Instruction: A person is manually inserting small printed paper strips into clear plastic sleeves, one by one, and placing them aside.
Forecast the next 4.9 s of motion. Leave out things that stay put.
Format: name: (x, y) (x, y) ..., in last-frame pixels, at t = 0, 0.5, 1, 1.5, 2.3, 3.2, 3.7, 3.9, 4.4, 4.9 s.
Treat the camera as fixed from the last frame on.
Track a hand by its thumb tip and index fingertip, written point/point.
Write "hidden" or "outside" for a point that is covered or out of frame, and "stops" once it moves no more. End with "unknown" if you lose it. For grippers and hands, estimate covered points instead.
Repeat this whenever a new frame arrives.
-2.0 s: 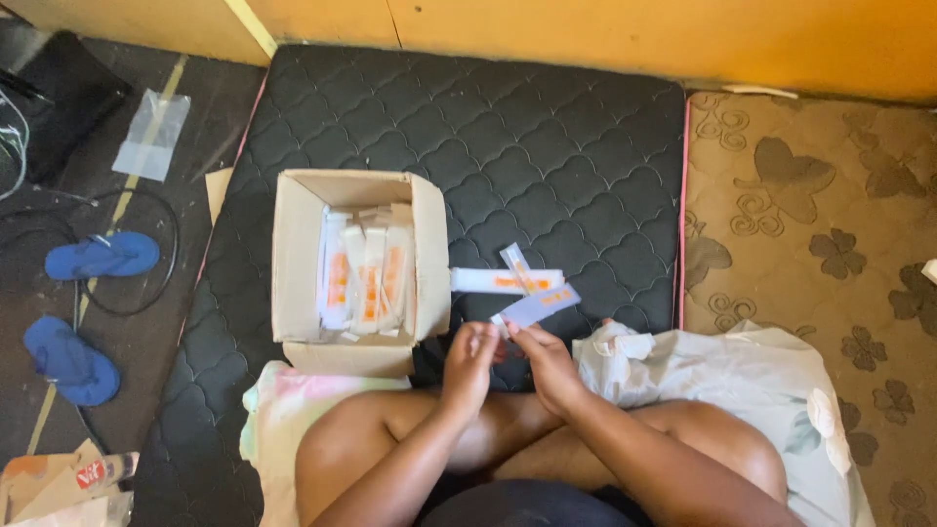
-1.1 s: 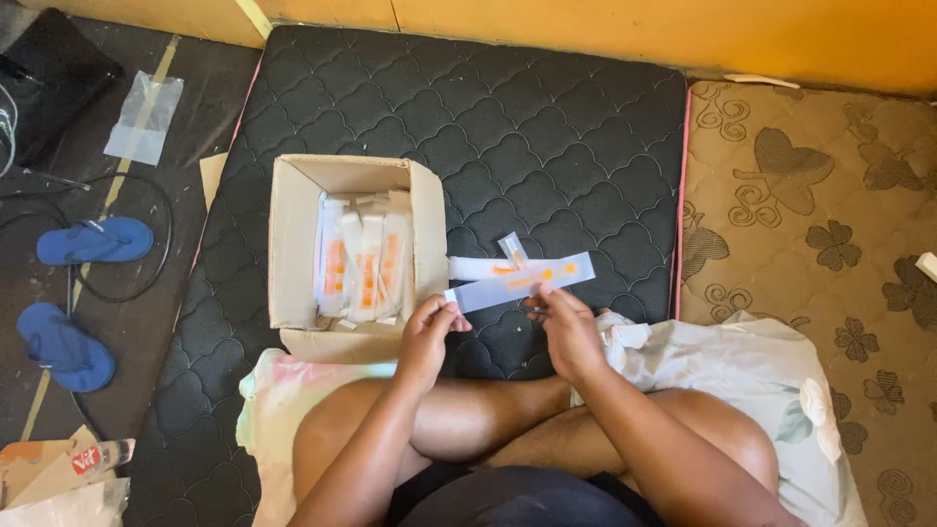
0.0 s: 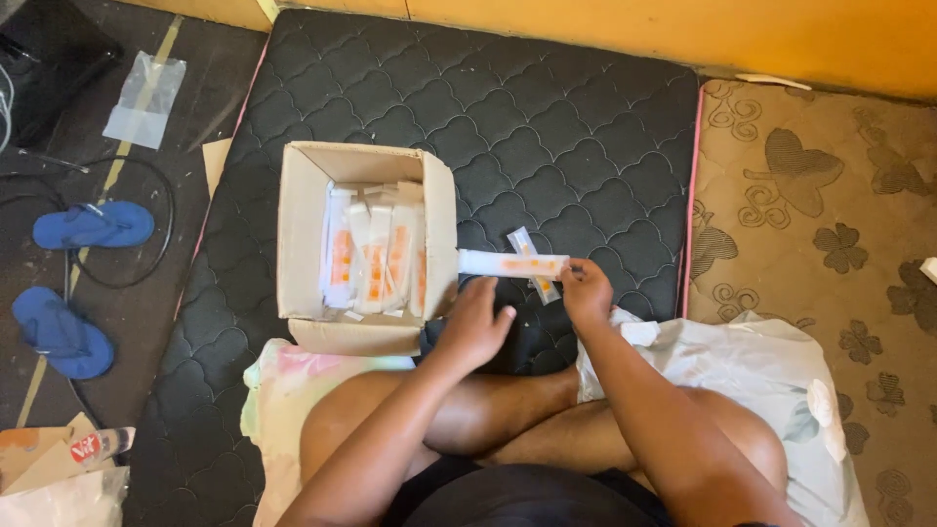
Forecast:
clear plastic sleeve with orange print: hidden hidden hidden hidden (356, 243) (349, 236) (479, 257) (504, 288) (531, 289) (511, 277)
narrow clear packet with orange strip: (533, 266) (533, 266) (559, 250) (530, 261) stops
left hand: (511, 310)/(495, 281) (504, 310)/(492, 274) (502, 305)/(491, 268) (501, 303)/(492, 270) (334, 235)/(342, 239) (336, 219)/(340, 228) (436, 259)/(431, 262) (493, 286)/(489, 288) (511, 299)/(509, 301) (465, 289)/(464, 286)
right hand: (568, 269)/(566, 265) (563, 273)/(582, 260) (575, 282)/(589, 255) (547, 293)/(553, 265) (372, 236)/(372, 236) (365, 233)/(367, 238) (530, 259)/(537, 248) (517, 318)/(516, 306) (517, 302)/(516, 316) (557, 276)/(549, 271)

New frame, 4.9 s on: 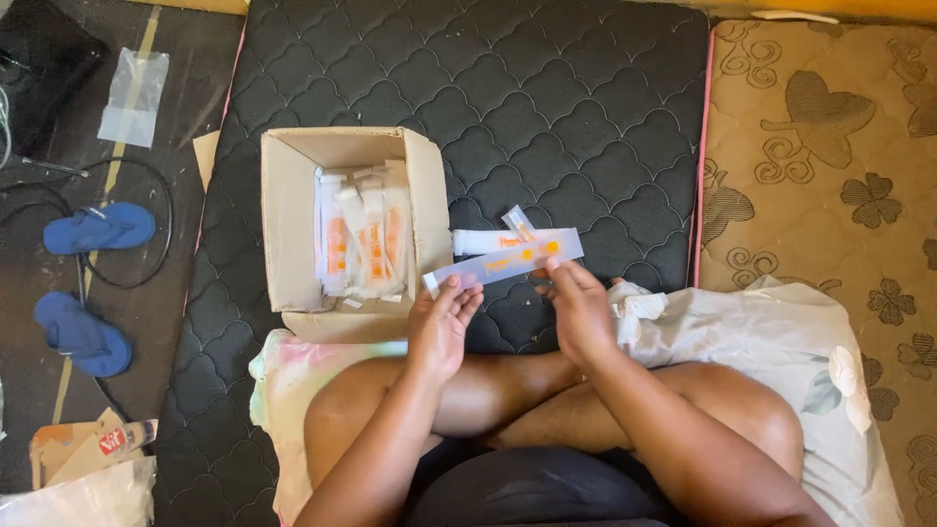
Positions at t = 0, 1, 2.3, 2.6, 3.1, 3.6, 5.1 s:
clear plastic sleeve with orange print: (504, 263) (491, 286) (478, 243) (481, 250) (509, 279) (522, 269) (510, 297)
left hand: (457, 279)/(456, 275) (484, 263)/(486, 261) (463, 178)/(468, 185) (475, 183)/(478, 190) (485, 293)/(489, 302) (485, 299)/(489, 312) (511, 289)/(513, 290)
right hand: (551, 260)/(543, 255) (525, 277)/(529, 264) (501, 310)/(503, 308) (497, 315)/(501, 317) (505, 303)/(499, 307) (533, 282)/(528, 278) (515, 286)/(509, 285)

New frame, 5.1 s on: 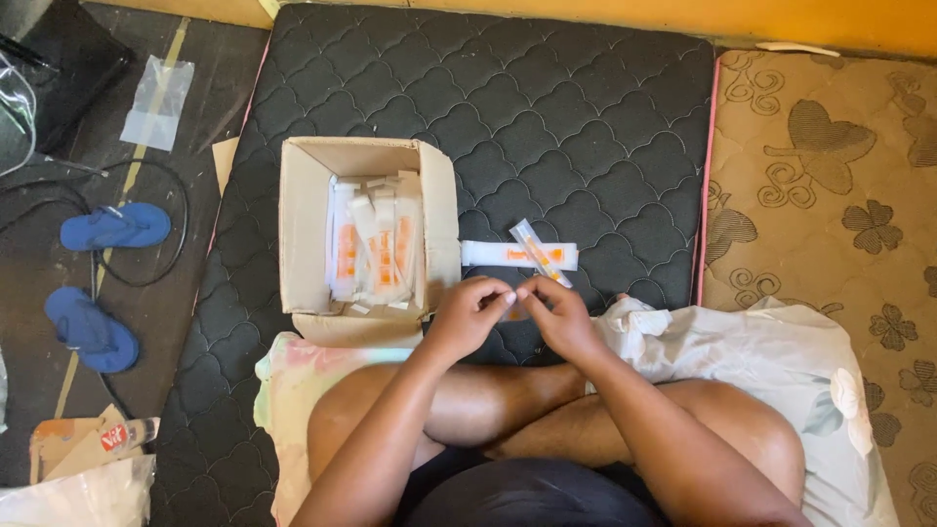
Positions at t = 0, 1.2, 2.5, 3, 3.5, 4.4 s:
clear plastic sleeve with orange print: (514, 305) (487, 288) (526, 278) (504, 266) (499, 266) (509, 301)
left hand: (515, 296)/(517, 297) (471, 215)/(478, 218) (478, 296)/(476, 291) (443, 288)/(443, 284) (436, 284)/(437, 281) (503, 269)/(508, 273)
right hand: (519, 294)/(514, 293) (490, 335)/(496, 343) (526, 289)/(519, 292) (574, 263)/(565, 257) (570, 263)/(563, 255) (517, 295)/(515, 306)

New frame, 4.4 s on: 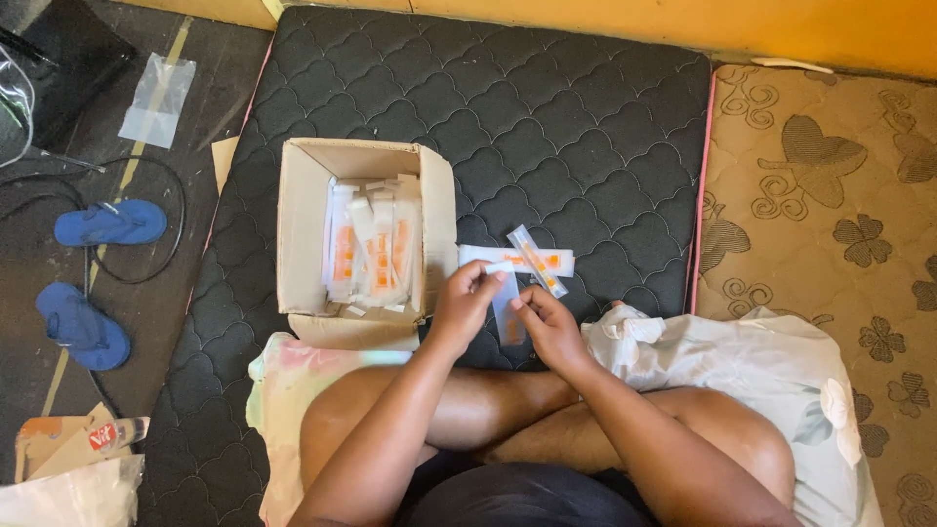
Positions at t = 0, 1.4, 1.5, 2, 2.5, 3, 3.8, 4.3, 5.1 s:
clear plastic sleeve with orange print: (507, 305) (480, 275) (491, 276) (518, 276) (525, 278) (523, 278) (507, 289) (518, 312) (482, 283)
left hand: (502, 272)/(506, 276) (477, 212)/(480, 209) (485, 219)/(491, 214) (500, 312)/(501, 315) (478, 322)/(480, 331) (466, 319)/(468, 327) (466, 293)/(468, 297) (504, 288)/(509, 289) (460, 213)/(457, 215)
right hand: (515, 298)/(513, 310) (485, 341)/(489, 342) (483, 336)/(488, 337) (501, 313)/(497, 312) (531, 289)/(529, 287) (566, 269)/(564, 265) (555, 288)/(556, 297) (525, 297)/(521, 306) (498, 324)/(499, 336)

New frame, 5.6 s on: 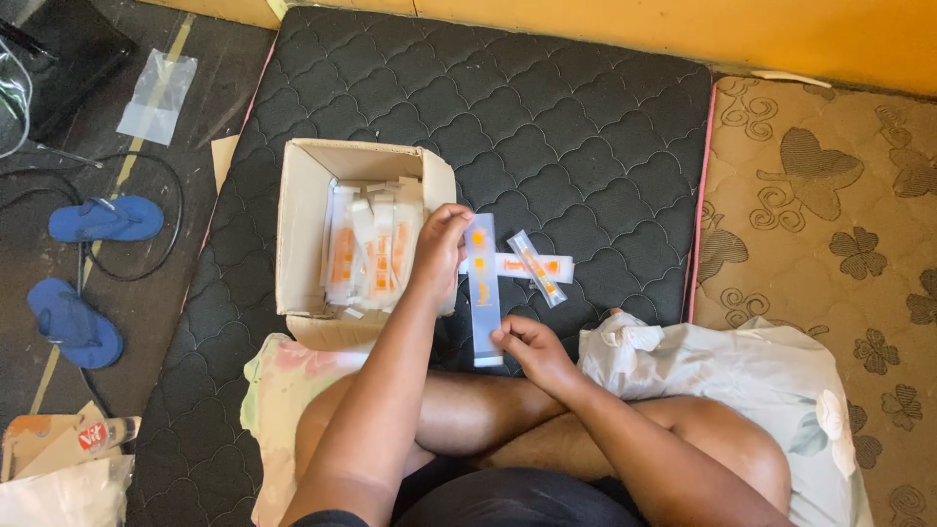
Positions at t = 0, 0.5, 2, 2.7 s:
clear plastic sleeve with orange print: (485, 288) (512, 297) (503, 285) (523, 302)
left hand: (470, 218)/(470, 221) (495, 324)/(487, 313) (449, 308)/(451, 296) (482, 326)/(478, 321)
right hand: (494, 331)/(497, 347) (505, 321)/(496, 319) (568, 278)/(562, 270) (494, 320)/(499, 334)

